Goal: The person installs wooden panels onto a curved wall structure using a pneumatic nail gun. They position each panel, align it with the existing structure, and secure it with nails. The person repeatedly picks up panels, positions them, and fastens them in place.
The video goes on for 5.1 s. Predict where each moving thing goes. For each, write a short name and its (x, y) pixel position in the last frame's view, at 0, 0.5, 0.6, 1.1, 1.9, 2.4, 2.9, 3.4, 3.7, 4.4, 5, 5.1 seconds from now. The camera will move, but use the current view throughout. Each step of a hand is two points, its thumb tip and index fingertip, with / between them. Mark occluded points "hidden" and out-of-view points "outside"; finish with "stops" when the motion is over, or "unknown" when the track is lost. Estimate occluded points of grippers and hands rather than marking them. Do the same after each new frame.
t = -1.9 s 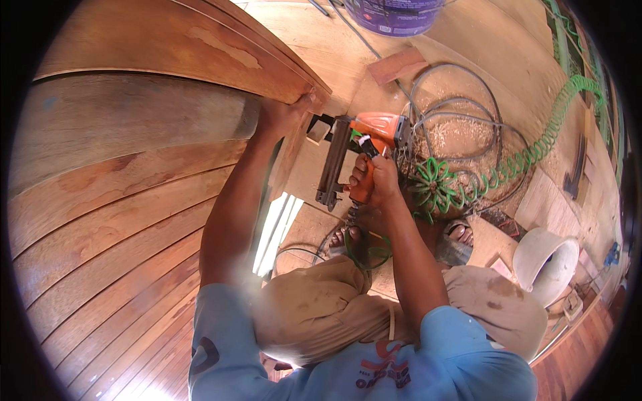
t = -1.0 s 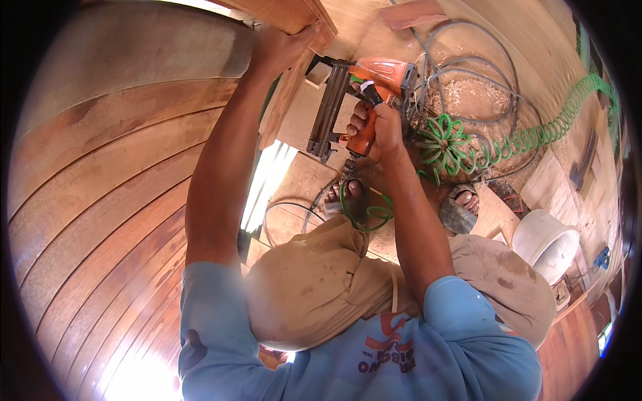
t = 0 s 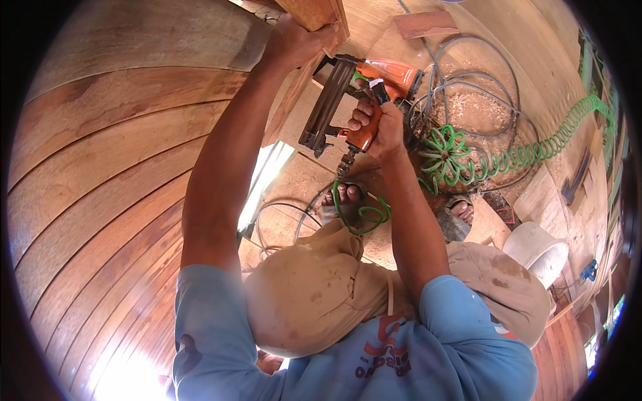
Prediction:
orange pneumatic nail gun: (362, 94) (361, 94) (359, 92) (359, 92) (359, 91) (357, 91) (358, 89) (359, 90) (359, 91) (362, 90) (375, 99) (382, 101)
right hand: (374, 97)/(358, 82) (375, 91)/(356, 82) (375, 90)/(356, 80) (376, 88)/(355, 80) (373, 89)/(353, 79) (373, 90)/(352, 81) (376, 87)/(356, 78) (374, 87)/(353, 80) (371, 92)/(357, 85) (374, 88)/(355, 80) (392, 103)/(378, 91) (395, 103)/(381, 91)

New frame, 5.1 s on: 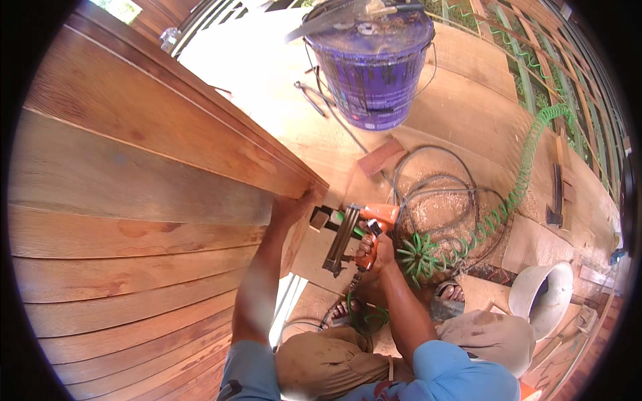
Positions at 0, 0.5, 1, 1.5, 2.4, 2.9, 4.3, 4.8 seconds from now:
left hand: (312, 187)/(304, 179) (233, 131)/(231, 138) (215, 135)/(214, 136) (201, 168)/(190, 147) outside (203, 381)/(205, 370) (262, 379)/(261, 372) outside
right hand: (373, 229)/(362, 223) (382, 223)/(374, 226) (376, 227)/(385, 225) (386, 218)/(386, 214) outside outside (524, 390)/(516, 381) (558, 329)/(550, 335)

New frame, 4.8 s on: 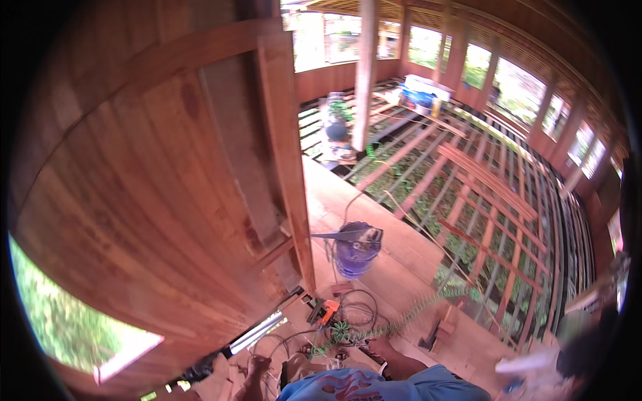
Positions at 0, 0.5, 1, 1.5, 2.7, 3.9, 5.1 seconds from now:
long wooden plank: hidden outside outside outside outside outside (165, 372)
left hand: (270, 357)/(270, 360) outside outside outside outside outside (155, 393)/(173, 398)
right hand: (368, 342)/(367, 347) (352, 350)/(353, 353) (285, 364)/(286, 366) (256, 367)/(257, 368) (137, 340)/(137, 333) (137, 342)/(138, 337) (158, 394)/(158, 388)

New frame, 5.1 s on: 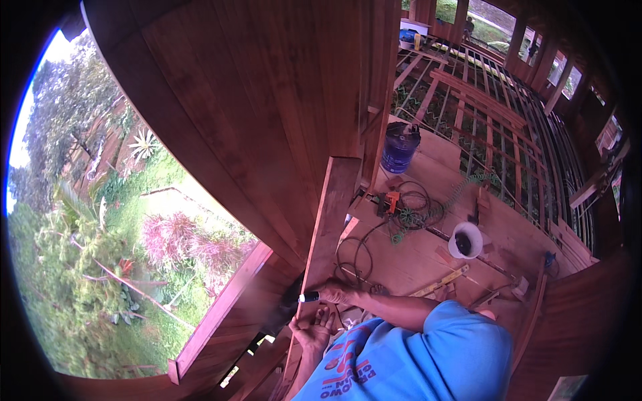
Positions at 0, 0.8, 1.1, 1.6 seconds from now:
long wooden plank: (321, 256) (357, 185) (380, 134) (410, 69)
left hand: (292, 318)/(314, 312) (353, 131)/(342, 126) (400, 54)/(382, 47) (422, 4)/(414, 2)
right hand: (313, 301)/(307, 295) (327, 232)/(334, 217) (433, 169)/(430, 160) (452, 213)/(446, 219)

